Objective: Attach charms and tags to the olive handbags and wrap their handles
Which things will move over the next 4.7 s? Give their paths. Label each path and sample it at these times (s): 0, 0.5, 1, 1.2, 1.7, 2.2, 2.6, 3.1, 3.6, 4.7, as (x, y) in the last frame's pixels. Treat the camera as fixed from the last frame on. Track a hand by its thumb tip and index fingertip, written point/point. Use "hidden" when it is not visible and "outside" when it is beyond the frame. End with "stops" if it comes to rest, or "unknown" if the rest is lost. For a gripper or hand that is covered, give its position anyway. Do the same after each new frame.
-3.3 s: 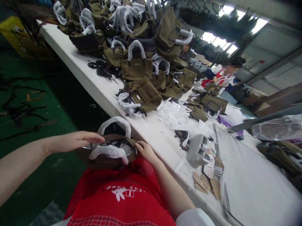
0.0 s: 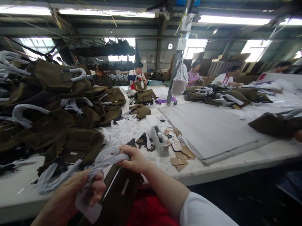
olive handbag with white-wrapped handles: (118, 191) (110, 194) (93, 178) (91, 178) (99, 177) (89, 190) (102, 184) (100, 182) (97, 188) (96, 191)
white paper tie strip: hidden hidden hidden hidden (109, 145) (102, 148) (107, 151) (100, 158) stops
right hand: (116, 165)/(121, 162) (109, 169)/(119, 165) (147, 138)/(145, 137) (145, 141)/(145, 141) (121, 150)/(119, 150) unknown

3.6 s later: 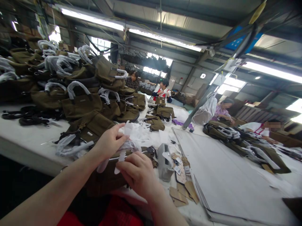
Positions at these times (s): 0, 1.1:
left hand: (129, 135)/(127, 126) (132, 144)/(129, 152)
right hand: (125, 167)/(117, 162) (127, 143)/(124, 144)

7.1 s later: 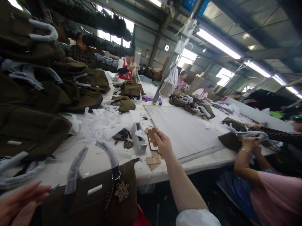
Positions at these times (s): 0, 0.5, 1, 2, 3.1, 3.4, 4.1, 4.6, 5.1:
brown hang tag with barcode: (153, 136) (161, 143) (107, 163) outside outside outside outside outside outside
right hand: (155, 133)/(151, 131) (162, 141)/(161, 143) (113, 159)/(110, 158) (99, 150)/(100, 150) (30, 217)/(25, 202) (37, 215)/(29, 199) (34, 222)/(38, 205) outside (55, 204)/(58, 201)

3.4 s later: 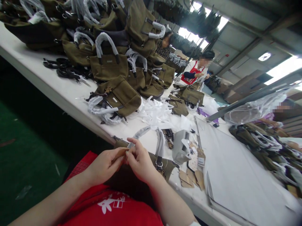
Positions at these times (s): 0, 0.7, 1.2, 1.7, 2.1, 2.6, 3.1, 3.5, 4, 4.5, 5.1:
brown hang tag with barcode: (121, 153) (121, 163) (122, 175) (125, 163) (126, 162) (124, 167) (122, 169) (120, 170) (119, 167) stops
left hand: (125, 156)/(129, 157) (128, 152)/(127, 158) (129, 153)/(126, 161) (126, 141)/(126, 141) (133, 141)/(132, 145) (130, 146)/(130, 148) (131, 158)/(135, 161) (123, 152)/(125, 150) (124, 145)/(126, 145) (124, 146)/(127, 147) (126, 146)/(129, 149)
right hand: (128, 154)/(126, 141) (126, 156)/(126, 147) (126, 168)/(124, 171) (134, 154)/(133, 153) (147, 146)/(143, 146) (131, 147)/(132, 148) (127, 150)/(129, 156) (127, 146)/(125, 146) (129, 143)/(127, 148) (127, 147)/(126, 151) (128, 150)/(126, 157)

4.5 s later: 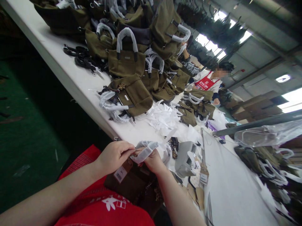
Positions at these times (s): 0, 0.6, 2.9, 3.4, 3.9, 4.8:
brown hang tag with barcode: (123, 171) (123, 172) (132, 142) stops
white tissue paper sheet: hidden hidden (204, 137) (212, 134) (160, 170) (142, 166)
right hand: (136, 153)/(134, 155) (137, 156)/(133, 162) (200, 139)/(203, 138) (209, 135)/(209, 136) (150, 218)/(149, 214) (168, 163)/(186, 159)

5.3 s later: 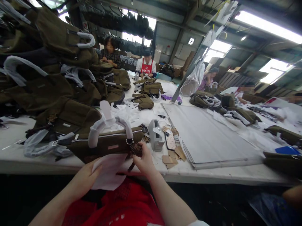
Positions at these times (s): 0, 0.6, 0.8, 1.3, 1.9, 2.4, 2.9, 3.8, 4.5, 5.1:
white tissue paper sheet: (111, 171) (130, 167) (130, 162) (127, 168) (122, 175) (119, 171) (112, 180) (105, 188) (114, 176) (116, 170)
leopard-print charm with cord: (136, 149) (131, 151) (132, 152) (131, 152) (128, 159) (122, 157) hidden hidden hidden hidden
left hand: (104, 164)/(108, 160) (126, 148)/(128, 152) (127, 144)/(128, 146) (133, 146)/(130, 144) (131, 149)/(130, 145) (124, 149)/(125, 145) (118, 151)/(122, 146) (120, 156)/(121, 157) (122, 159)/(121, 165) (123, 158)/(122, 163)
right hand: (134, 156)/(136, 145) (132, 158)/(132, 155) (136, 160)/(133, 158) (131, 167)/(133, 168) (131, 150)/(133, 154) (129, 149)/(125, 149) (121, 147)/(126, 150) (121, 150)/(125, 159) (156, 139)/(155, 142) (165, 143)/(164, 147)

